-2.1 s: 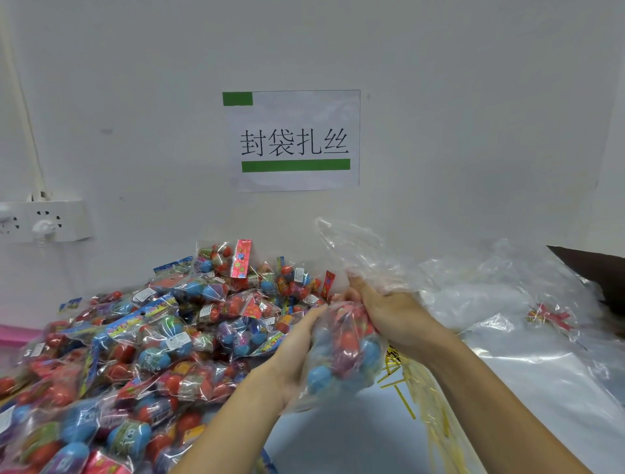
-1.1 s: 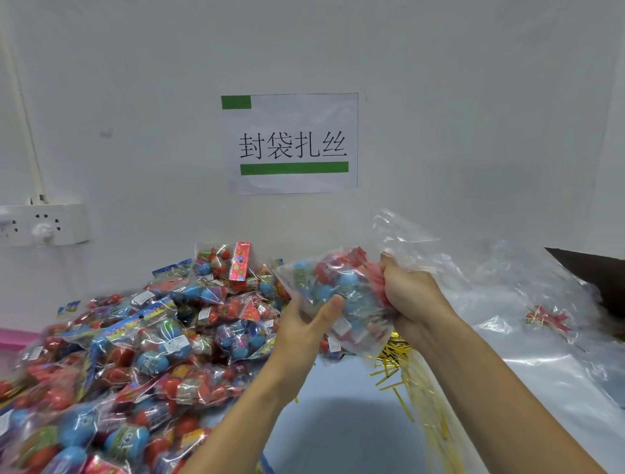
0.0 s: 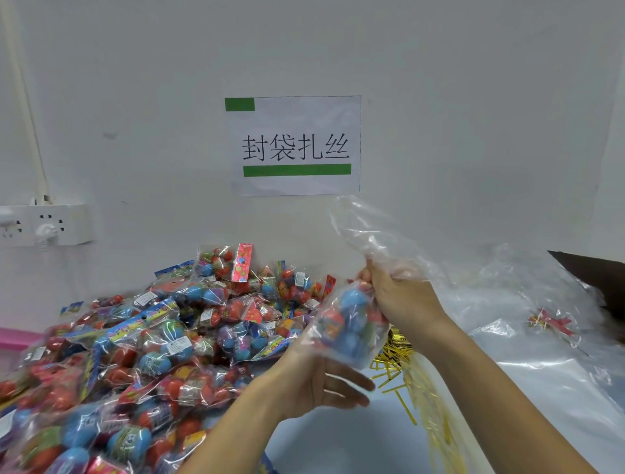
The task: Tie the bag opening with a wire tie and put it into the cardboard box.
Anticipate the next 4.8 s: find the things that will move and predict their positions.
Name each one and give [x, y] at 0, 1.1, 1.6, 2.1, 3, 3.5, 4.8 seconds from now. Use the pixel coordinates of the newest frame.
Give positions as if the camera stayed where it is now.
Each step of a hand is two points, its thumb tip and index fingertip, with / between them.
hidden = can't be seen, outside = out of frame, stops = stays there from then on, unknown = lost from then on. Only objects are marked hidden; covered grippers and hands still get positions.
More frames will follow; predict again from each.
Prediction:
clear plastic bag of red and blue toy eggs: [352, 321] [352, 320] [346, 335] [359, 325] [349, 328] [363, 319] [363, 357]
left hand: [351, 350]/[364, 367] [353, 309]/[349, 295] [323, 295]/[358, 310] [355, 333]/[366, 320] [313, 288]/[350, 301] [332, 315]/[340, 311] [315, 299]/[349, 311]
right hand: [365, 254]/[351, 294] [365, 261]/[360, 294] [343, 260]/[337, 294] [369, 255]/[354, 287] [356, 258]/[346, 294] [373, 259]/[365, 284] [368, 264]/[365, 305]

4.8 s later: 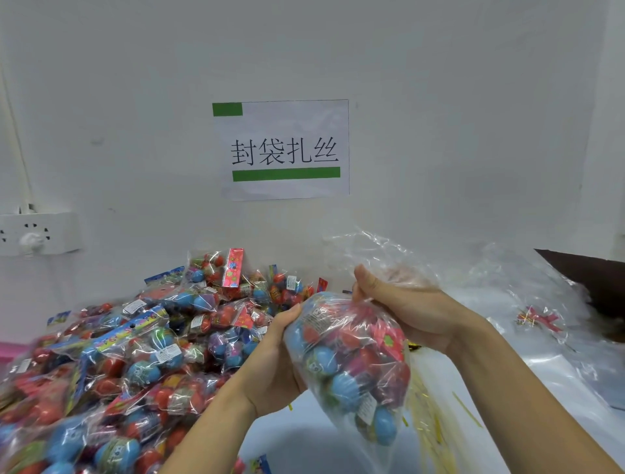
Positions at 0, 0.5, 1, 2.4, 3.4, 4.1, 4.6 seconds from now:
clear plastic bag of red and blue toy eggs: [352, 360] [347, 359] [347, 339] [319, 379] [326, 377] [313, 364] [299, 353]
left hand: [304, 303]/[339, 314] [300, 302]/[336, 314] [318, 320]/[334, 307] [313, 294]/[317, 308] [327, 316]/[335, 331] [301, 311]/[313, 329] [287, 298]/[295, 316]
right hand: [354, 268]/[353, 308] [367, 288]/[353, 295] [357, 287]/[360, 292] [301, 334]/[305, 341] [312, 322]/[317, 343] [384, 316]/[384, 326] [385, 362]/[382, 369]

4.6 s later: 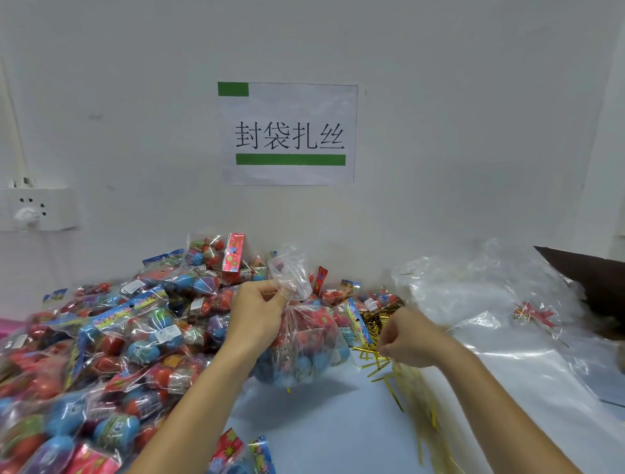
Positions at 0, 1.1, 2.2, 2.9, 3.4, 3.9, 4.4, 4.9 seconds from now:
clear plastic bag of red and blue toy eggs: [301, 337] [304, 341] [318, 351] [316, 353] [319, 352] [320, 354] [322, 352] [335, 355]
gold wire twist tie: hidden hidden [327, 304] [312, 310] [315, 311] stops
left hand: [290, 283]/[298, 301] [297, 286]/[304, 304] [315, 288]/[299, 323] [316, 284]/[316, 313] [319, 292]/[315, 321] [321, 289]/[324, 319] [324, 291]/[330, 307] [332, 286]/[334, 305]
right hand: [383, 350]/[380, 357] [388, 358]/[391, 365] [335, 293]/[334, 307] [317, 302]/[317, 318] [317, 298]/[308, 310] [321, 302]/[315, 313] [327, 301]/[314, 311] [328, 309]/[323, 311]

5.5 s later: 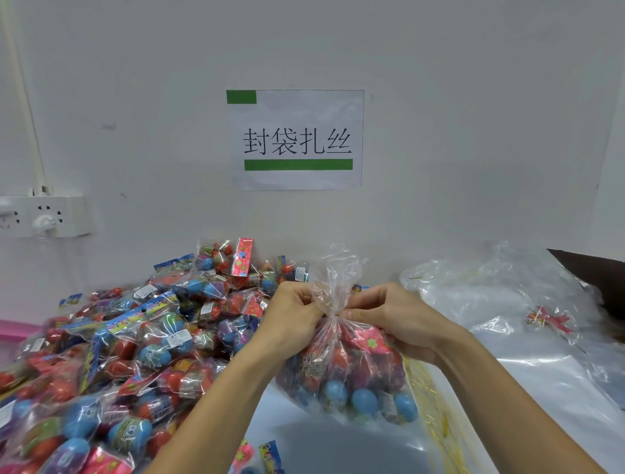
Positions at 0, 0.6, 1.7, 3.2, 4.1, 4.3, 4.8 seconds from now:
clear plastic bag of red and blue toy eggs: [346, 364] [346, 361] [341, 359] [348, 346] [351, 338] [356, 332] [348, 336]
gold wire twist tie: [329, 316] [328, 314] [325, 305] [349, 290] [350, 288] [350, 278] [340, 280]
left hand: [351, 291]/[352, 311] [346, 296]/[349, 310] [338, 274]/[349, 297] [338, 300]/[343, 299] [348, 281]/[342, 285] [348, 279]/[343, 285] [338, 278]/[322, 309]
right hand: [339, 319]/[331, 319] [333, 315]/[336, 322] [323, 291]/[330, 321] [352, 297]/[364, 307] [358, 298]/[357, 300] [353, 286]/[350, 293] [339, 275]/[341, 289]

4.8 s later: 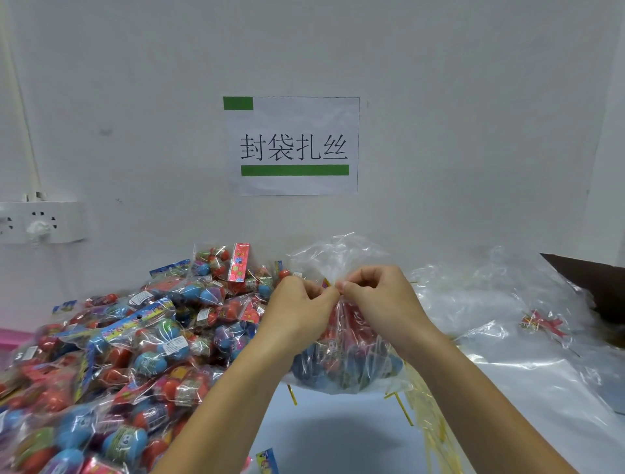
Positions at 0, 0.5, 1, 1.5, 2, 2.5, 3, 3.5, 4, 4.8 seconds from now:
clear plastic bag of red and blue toy eggs: [345, 342] [344, 336] [336, 345] [348, 328] [349, 327] [343, 330] [337, 331] [337, 332] [334, 335] [338, 329]
left hand: [335, 284]/[319, 315] [334, 279]/[327, 312] [326, 294]/[340, 305] [338, 280]/[342, 274] [335, 284]/[342, 274] [330, 279]/[335, 276] [329, 277]/[336, 286] [329, 283]/[328, 282] [331, 277]/[335, 296] [314, 285]/[341, 284]
right hand: [336, 281]/[338, 295] [337, 276]/[341, 292] [331, 281]/[332, 293] [346, 270]/[348, 284] [345, 270]/[346, 283] [340, 271]/[345, 286] [336, 272]/[340, 285] [333, 274]/[341, 288] [332, 274]/[338, 286] [342, 269]/[345, 284]

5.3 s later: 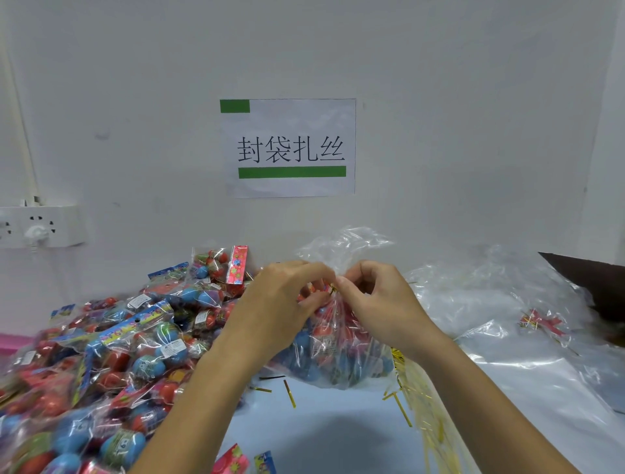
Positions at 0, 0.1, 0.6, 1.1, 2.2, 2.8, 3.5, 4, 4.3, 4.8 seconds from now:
clear plastic bag of red and blue toy eggs: [337, 337] [337, 337] [333, 341] [338, 337] [343, 332] [346, 334] [355, 309] [333, 285] [332, 288] [319, 280]
gold wire twist tie: [333, 286] [333, 288] [331, 288] [328, 278] [337, 280] [351, 283] hidden hidden hidden hidden
left hand: [330, 294]/[337, 282] [330, 293]/[336, 284] [334, 287]/[331, 285] [332, 280]/[334, 293] [332, 279]/[348, 287] [340, 287]/[355, 281] [325, 274]/[343, 259] [293, 251]/[302, 257] [293, 248]/[308, 258] [285, 243]/[295, 250]
right hand: [334, 275]/[339, 290] [333, 277]/[339, 290] [330, 280]/[336, 295] [336, 271]/[342, 285] [340, 269]/[344, 284] [350, 270]/[355, 285] [387, 257]/[379, 266] [357, 259]/[343, 261] [351, 268]/[336, 278] [357, 256]/[335, 264]

